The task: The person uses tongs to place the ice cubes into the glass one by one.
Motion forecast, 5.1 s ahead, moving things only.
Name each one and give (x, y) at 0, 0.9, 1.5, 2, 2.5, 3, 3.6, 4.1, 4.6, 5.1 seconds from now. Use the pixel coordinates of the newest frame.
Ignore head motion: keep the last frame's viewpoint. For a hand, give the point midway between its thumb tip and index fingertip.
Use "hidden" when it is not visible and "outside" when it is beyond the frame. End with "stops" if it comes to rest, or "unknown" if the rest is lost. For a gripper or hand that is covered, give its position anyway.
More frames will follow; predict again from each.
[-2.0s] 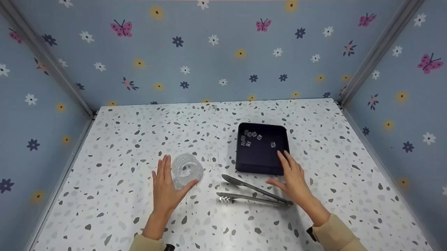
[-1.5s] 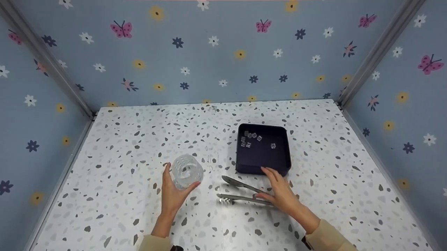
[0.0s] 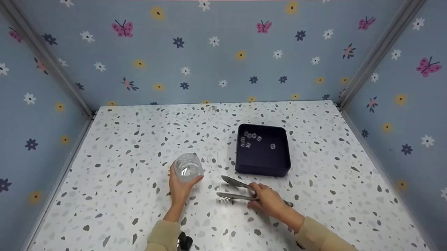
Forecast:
clear drinking glass: (189, 168) (195, 167) (201, 167) (205, 168) (210, 170) (212, 172) (215, 173) stops
metal tongs: (254, 195) (263, 190) (272, 179) (278, 160) (282, 153) (285, 152) (286, 152) (287, 152) stops
left hand: (185, 164) (191, 163) (197, 165) (201, 165) (206, 167) (208, 169) (211, 171) stops
right hand: (243, 192) (251, 185) (262, 172) (272, 157) (277, 151) stops

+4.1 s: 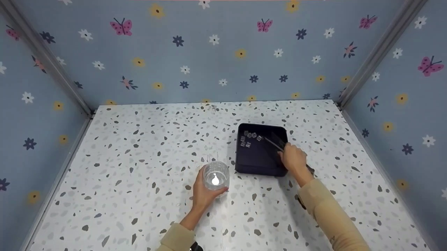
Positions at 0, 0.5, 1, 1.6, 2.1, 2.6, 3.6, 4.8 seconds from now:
metal tongs: (287, 152) (288, 153) (289, 154) (290, 155) (291, 155) (292, 156) (277, 160) (253, 172)
right hand: (278, 147) (278, 147) (279, 148) (280, 149) (280, 150) (280, 150) (265, 157) (238, 167)

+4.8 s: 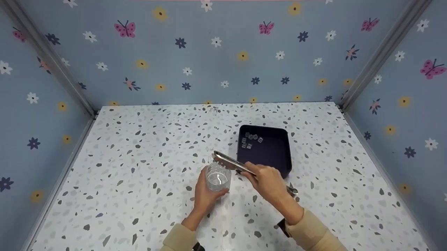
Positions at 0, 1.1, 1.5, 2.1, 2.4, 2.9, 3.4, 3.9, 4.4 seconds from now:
metal tongs: (254, 174) (255, 174) (261, 172) (269, 168) (272, 165) (274, 162) (274, 161) (272, 160) (270, 158)
right hand: (238, 168) (242, 166) (247, 164) (256, 159) (259, 157) (262, 155) (263, 153) (262, 151) (260, 149)

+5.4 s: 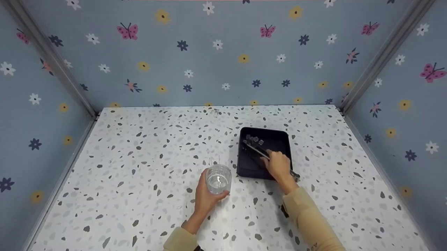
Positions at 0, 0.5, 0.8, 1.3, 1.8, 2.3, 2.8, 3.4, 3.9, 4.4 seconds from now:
metal tongs: (270, 159) (271, 159) (272, 160) (274, 160) (277, 160) (279, 162) (276, 165) (270, 174) (263, 180) (259, 185)
right hand: (258, 150) (259, 152) (260, 153) (262, 154) (265, 153) (266, 152) (263, 159) (255, 165) (248, 172) (243, 178)

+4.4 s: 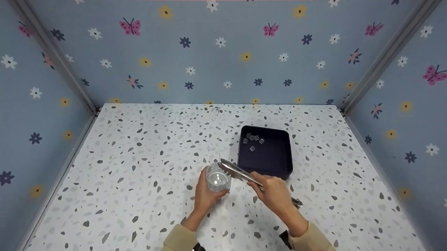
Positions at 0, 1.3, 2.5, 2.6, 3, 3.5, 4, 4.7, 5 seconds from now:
metal tongs: (259, 183) (269, 177) (278, 162) (278, 162) (277, 160) (275, 159) stops
right hand: (244, 176) (255, 167) (267, 154) (267, 153) (266, 150) (264, 151) stops

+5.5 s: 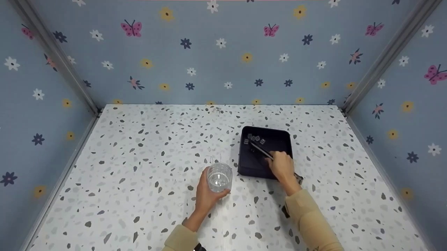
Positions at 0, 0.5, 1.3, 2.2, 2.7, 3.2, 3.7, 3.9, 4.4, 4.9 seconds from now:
metal tongs: (274, 159) (275, 159) (276, 163) (271, 175) (262, 180) (258, 183) (258, 183) (260, 181) (269, 179) (278, 170)
right hand: (263, 152) (263, 151) (263, 156) (255, 168) (245, 172) (241, 177) (242, 176) (244, 175) (254, 168) (266, 161)

